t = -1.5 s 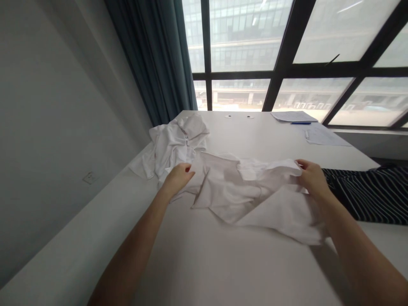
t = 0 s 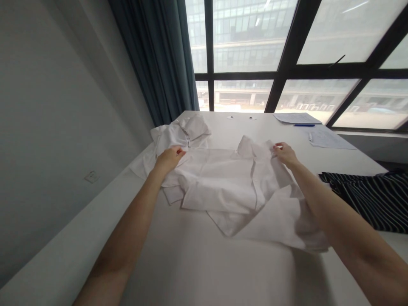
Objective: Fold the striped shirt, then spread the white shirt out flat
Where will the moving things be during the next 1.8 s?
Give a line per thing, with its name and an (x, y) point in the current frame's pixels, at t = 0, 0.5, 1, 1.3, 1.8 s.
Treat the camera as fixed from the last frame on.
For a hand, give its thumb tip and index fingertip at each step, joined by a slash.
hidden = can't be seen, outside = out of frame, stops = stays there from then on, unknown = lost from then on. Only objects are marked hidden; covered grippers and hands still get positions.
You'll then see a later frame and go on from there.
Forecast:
white long-sleeved button-up shirt: (242, 189) (242, 193) (239, 190) (235, 176) (233, 178)
left hand: (185, 152)/(182, 156) (175, 175)/(172, 167) unknown
right hand: (273, 147)/(273, 148) (269, 162)/(272, 162) (278, 150)/(279, 150) (292, 126)/(295, 127) (262, 146)/(262, 143)

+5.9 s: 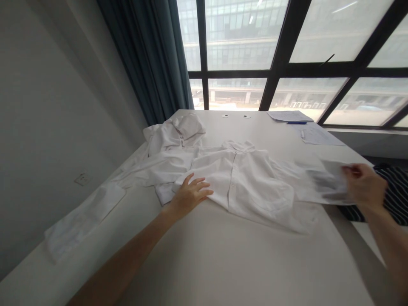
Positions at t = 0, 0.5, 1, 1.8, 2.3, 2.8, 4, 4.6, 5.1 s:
white long-sleeved button-up shirt: (232, 183) (231, 183) (233, 181) (232, 185) (233, 177) (233, 179) (234, 176) (239, 167) (241, 165)
left hand: (207, 195)/(212, 193) (209, 195)/(213, 195) (215, 185)/(216, 188) (202, 148)/(202, 148) (196, 138)/(196, 138) (213, 155)/(216, 151) (187, 192)/(183, 188) (185, 156)/(186, 152) (215, 175)/(215, 167)

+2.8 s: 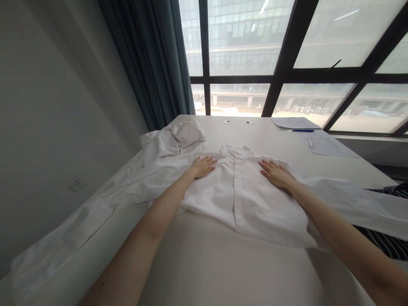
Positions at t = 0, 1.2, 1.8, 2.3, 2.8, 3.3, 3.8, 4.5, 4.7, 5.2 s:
white long-sleeved button-up shirt: (235, 194) (237, 196) (242, 184) (245, 181) (245, 179) (247, 175) (246, 176) stops
left hand: (214, 167)/(216, 162) (182, 213)/(178, 208) (181, 171)/(183, 166) (215, 190)/(215, 182) (212, 177)/(215, 177) (214, 171)/(217, 168) (278, 204)/(279, 192) (277, 192)/(277, 191) (277, 192)/(277, 192) (272, 195)/(274, 190)
right hand: (262, 170)/(259, 163) (318, 229)/(316, 225) (300, 184)/(301, 186) (310, 180)/(312, 175) (302, 206)/(291, 197) (327, 176)/(328, 174) (319, 173)/(321, 172) (303, 187)/(300, 182) (288, 194)/(287, 192) (292, 198)/(288, 198)

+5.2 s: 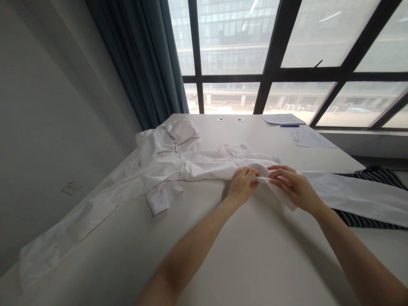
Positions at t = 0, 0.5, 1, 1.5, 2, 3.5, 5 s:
white long-sleeved button-up shirt: (233, 167) (240, 166) (237, 166) (238, 168) (240, 168) (235, 168) (243, 209)
left hand: (258, 181)/(260, 177) (240, 170)/(244, 165) (233, 162)/(235, 159) (235, 161)/(236, 159) (241, 164)/(240, 158) (213, 156)/(216, 155) unknown
right hand: (272, 179)/(270, 180) (295, 165)/(294, 167) (300, 162)/(300, 161) (274, 179)/(269, 169) (277, 170)/(274, 169) (291, 165)/(290, 164) (322, 269)/(309, 260)

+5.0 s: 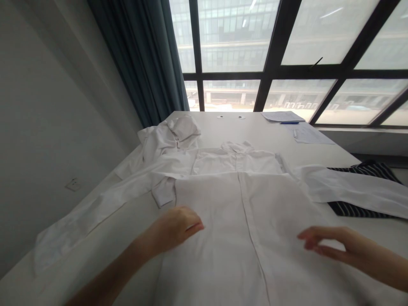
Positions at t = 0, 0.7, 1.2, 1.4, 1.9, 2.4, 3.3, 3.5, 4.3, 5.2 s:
right hand: (315, 249)/(303, 243) (287, 188)/(288, 187) (285, 195)/(288, 192) (286, 183)/(284, 181) (270, 173)/(266, 171) (256, 171)/(254, 163) (291, 191)/(291, 183) (293, 197)/(293, 191) (291, 182)/(289, 174) (258, 192)/(253, 181)

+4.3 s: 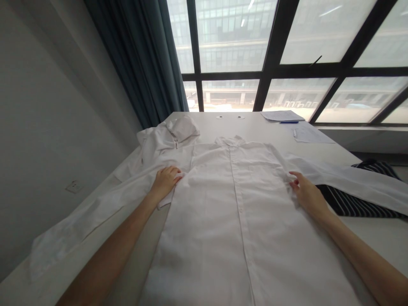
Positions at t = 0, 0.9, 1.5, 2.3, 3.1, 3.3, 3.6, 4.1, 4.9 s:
left hand: (180, 174)/(179, 173) (210, 191)/(210, 178) (207, 191)/(206, 176) (214, 207)/(218, 191) (200, 161)/(198, 154) (198, 162)/(196, 154) (175, 158)/(180, 154) unknown
right hand: (291, 182)/(289, 174) (258, 193)/(253, 182) (259, 190)/(254, 179) (244, 245)/(231, 225) (257, 159)/(257, 153) (257, 161)/(257, 155) (258, 160)/(258, 155) (260, 159)/(258, 156) (232, 183)/(225, 178)

